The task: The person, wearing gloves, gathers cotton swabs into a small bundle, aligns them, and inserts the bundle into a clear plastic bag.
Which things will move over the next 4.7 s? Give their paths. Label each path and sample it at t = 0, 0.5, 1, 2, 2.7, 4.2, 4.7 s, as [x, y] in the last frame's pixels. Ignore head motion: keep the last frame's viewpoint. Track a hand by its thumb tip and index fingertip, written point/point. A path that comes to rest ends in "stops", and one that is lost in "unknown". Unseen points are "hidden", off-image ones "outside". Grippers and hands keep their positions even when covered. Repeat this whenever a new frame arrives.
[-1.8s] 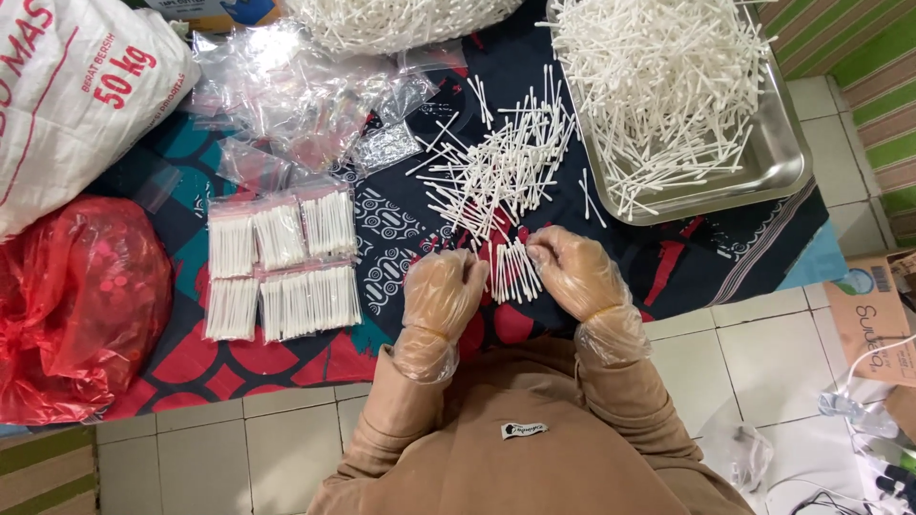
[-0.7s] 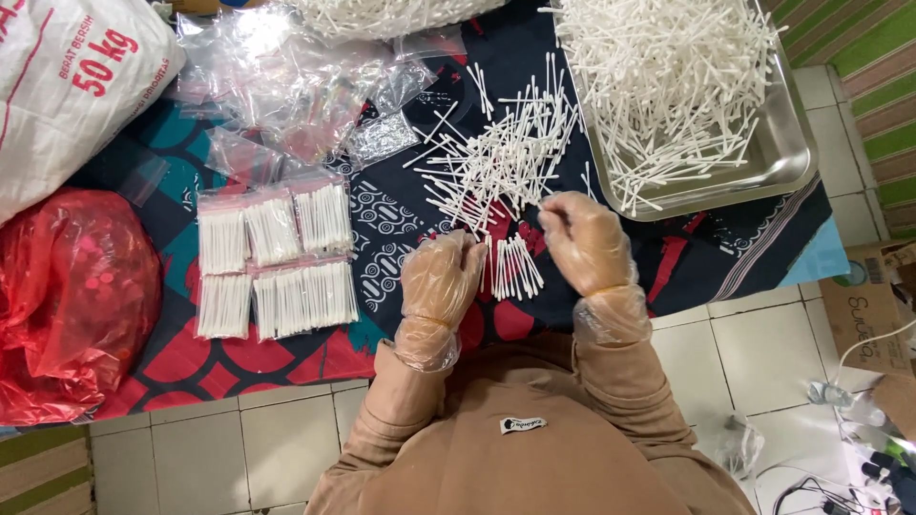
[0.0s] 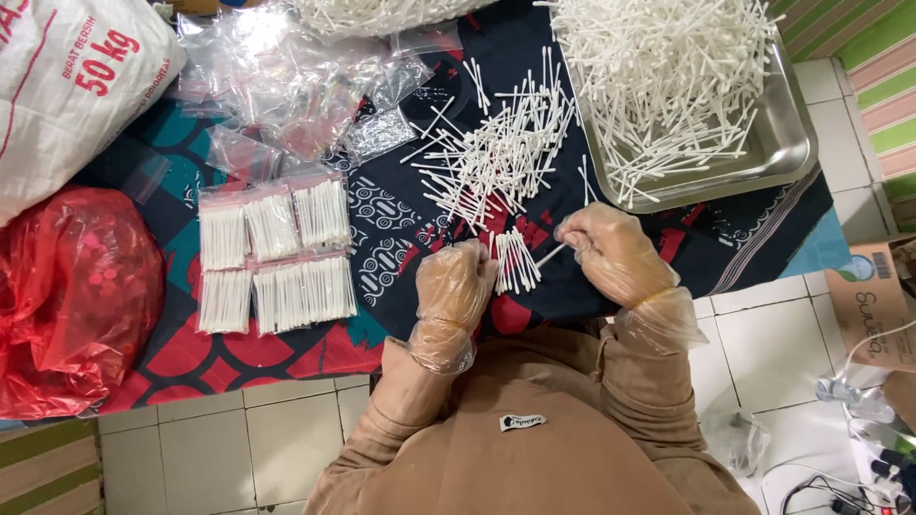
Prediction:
left hand: [499, 267]/[481, 266] [493, 264]/[473, 275] [486, 228]/[463, 237] [505, 260]/[508, 261] [500, 218]/[494, 206] [520, 262]/[509, 264] [487, 245]/[470, 252]
right hand: [566, 234]/[564, 237] [527, 220]/[525, 213] [516, 212]/[522, 213] [530, 230]/[525, 225] [512, 217]/[519, 211] [512, 227]/[513, 221] [520, 222]/[515, 220]

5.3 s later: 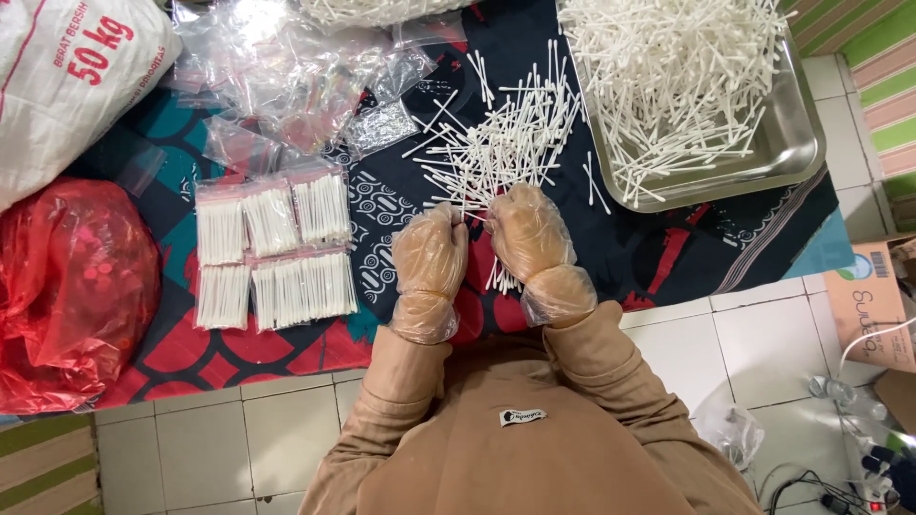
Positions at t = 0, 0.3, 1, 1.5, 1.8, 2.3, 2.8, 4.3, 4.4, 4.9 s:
small clear zip bag: [381, 126] [381, 126] [381, 126] [381, 126] [381, 126] [381, 126] [381, 126] [340, 101] [336, 101] [338, 110]
small bundle of white cotton swabs: [502, 269] [502, 269] [519, 258] [516, 258] [504, 251] stops
left hand: [463, 227]/[455, 226] [466, 225]/[457, 220] [502, 265]/[489, 267] [506, 265]/[495, 268] [489, 242]/[476, 242] [489, 229]/[477, 224] [505, 221]/[504, 228] [410, 178]/[360, 163] [410, 183]/[357, 161] [422, 184]/[372, 159]
right hand: [490, 225]/[495, 223] [527, 225]/[526, 220] [539, 229]/[527, 220] [535, 246]/[525, 239] [528, 224]/[519, 217] [503, 222]/[514, 222] [520, 242]/[526, 242] [367, 149]/[335, 112] [357, 145]/[331, 107] [355, 112]/[354, 109]

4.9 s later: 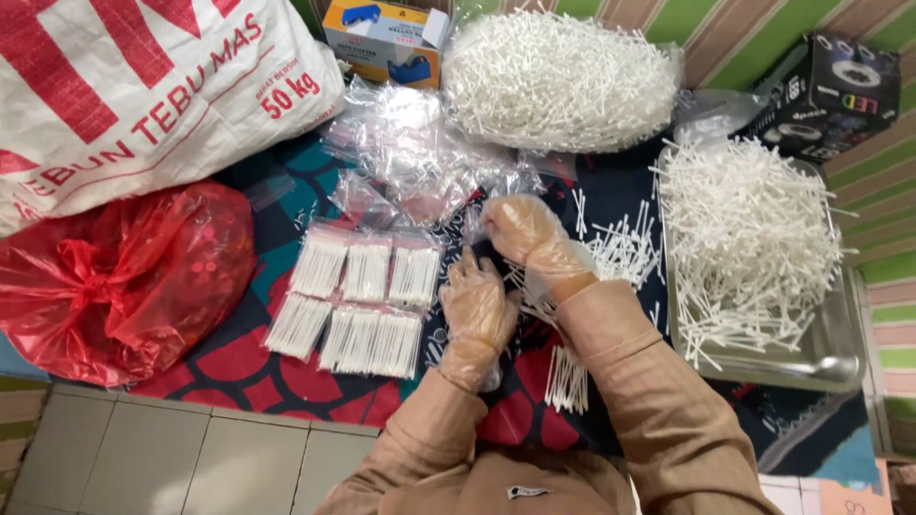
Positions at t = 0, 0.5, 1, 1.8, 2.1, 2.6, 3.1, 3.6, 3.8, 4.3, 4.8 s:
small clear zip bag: [482, 222] [563, 309] [581, 461] [586, 453] [602, 445] [590, 443] [582, 450] [565, 430] [586, 457] [590, 460] [547, 419]
left hand: [518, 299]/[484, 263] [583, 361]/[543, 289] outside/[602, 427] [587, 463]/[588, 413] [581, 472]/[580, 413] [552, 421]/[548, 419] [591, 479]/[600, 399] [582, 457]/[575, 399] [590, 461]/[588, 422] [600, 464]/[586, 455] [573, 419]/[560, 397]
right hand: [490, 225]/[490, 223] [571, 306]/[567, 304] [579, 446]/[583, 448] [589, 438]/[590, 428] [616, 430]/[616, 426] [631, 436]/[624, 432] [590, 426]/[589, 415] [610, 443]/[612, 432] [586, 482]/[590, 458] [581, 465]/[579, 451] [610, 401]/[613, 393]

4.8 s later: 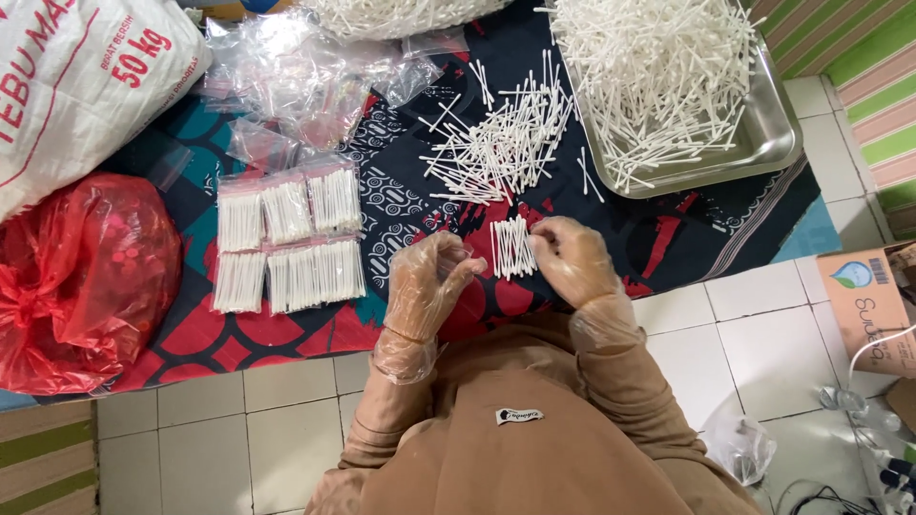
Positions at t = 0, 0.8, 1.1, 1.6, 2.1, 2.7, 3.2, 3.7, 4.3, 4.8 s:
small clear zip bag: [451, 266] [469, 264] [470, 264] [482, 268] [467, 262] [473, 267] [475, 267] [476, 266] [487, 270] [472, 261]
left hand: [483, 261]/[466, 246] [505, 271]/[481, 251] [509, 273]/[486, 254] [521, 281]/[497, 267] [508, 272]/[482, 259] [517, 282]/[487, 266] [518, 284]/[487, 262] [518, 281]/[488, 264] [522, 288]/[503, 261] [516, 279]/[479, 237]
right hand: [533, 241]/[536, 234] [539, 229]/[542, 205] [546, 223]/[545, 205] [528, 238]/[531, 235] [553, 230]/[557, 230] [558, 220]/[560, 207] [554, 235]/[554, 214] [560, 232]/[558, 230] [527, 262]/[515, 258] [533, 222]/[548, 229]

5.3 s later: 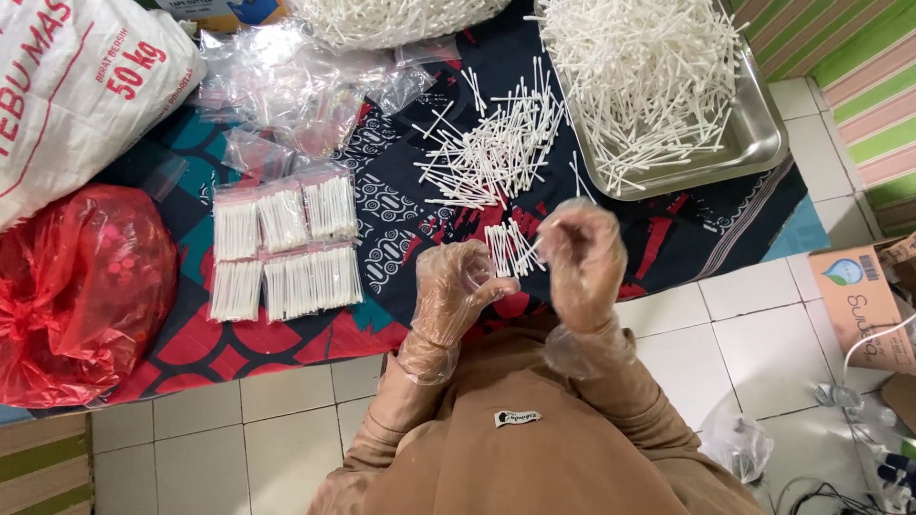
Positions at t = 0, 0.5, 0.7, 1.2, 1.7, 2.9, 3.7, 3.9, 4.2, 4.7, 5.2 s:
small clear zip bag: [477, 270] [474, 272] [462, 268] [466, 266] [474, 269] [450, 268] [475, 270] [483, 274] [479, 276] [459, 271] [470, 274]
left hand: [520, 285]/[487, 247] [511, 285]/[489, 265] [511, 279]/[476, 257] [508, 273]/[480, 255] [509, 279]/[488, 273] [494, 270]/[466, 246] [516, 282]/[488, 264] [518, 290]/[494, 256] [518, 295]/[498, 267] [501, 279]/[475, 256] [509, 284]/[482, 266]
right hand: [554, 225]/[556, 218] [489, 261]/[488, 259] [523, 240]/[524, 233] [523, 234]/[529, 234] [557, 216]/[559, 204] [526, 236]/[528, 234] [556, 217]/[556, 208] [529, 254]/[534, 248] [503, 262]/[499, 258] [523, 241]/[528, 241] [550, 224]/[549, 211]

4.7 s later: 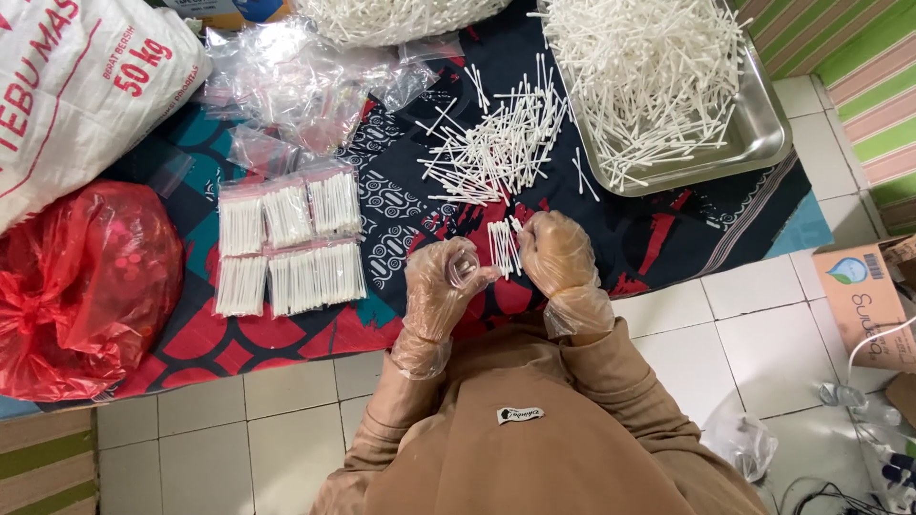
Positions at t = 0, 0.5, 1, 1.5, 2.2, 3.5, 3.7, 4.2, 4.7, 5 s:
small clear zip bag: [461, 267] [472, 270] [481, 280] [458, 271] [470, 274] [464, 272] [467, 271] [477, 275] [459, 273] [462, 275]
left hand: [502, 275]/[477, 253] [511, 280]/[484, 262] [514, 283]/[494, 266] [497, 279]/[468, 246] [510, 285]/[483, 270] [506, 287]/[476, 261] [509, 284]/[480, 263] [518, 289]/[486, 273] [501, 281]/[475, 269] [502, 281]/[477, 276]
right hand: [524, 238]/[530, 237] [552, 220]/[551, 206] [498, 273]/[485, 266] [524, 237]/[530, 233] [536, 232]/[534, 216] [521, 224]/[533, 219] [524, 219]/[533, 221] [516, 252]/[520, 241] [525, 226]/[528, 217] [522, 233]/[528, 229]

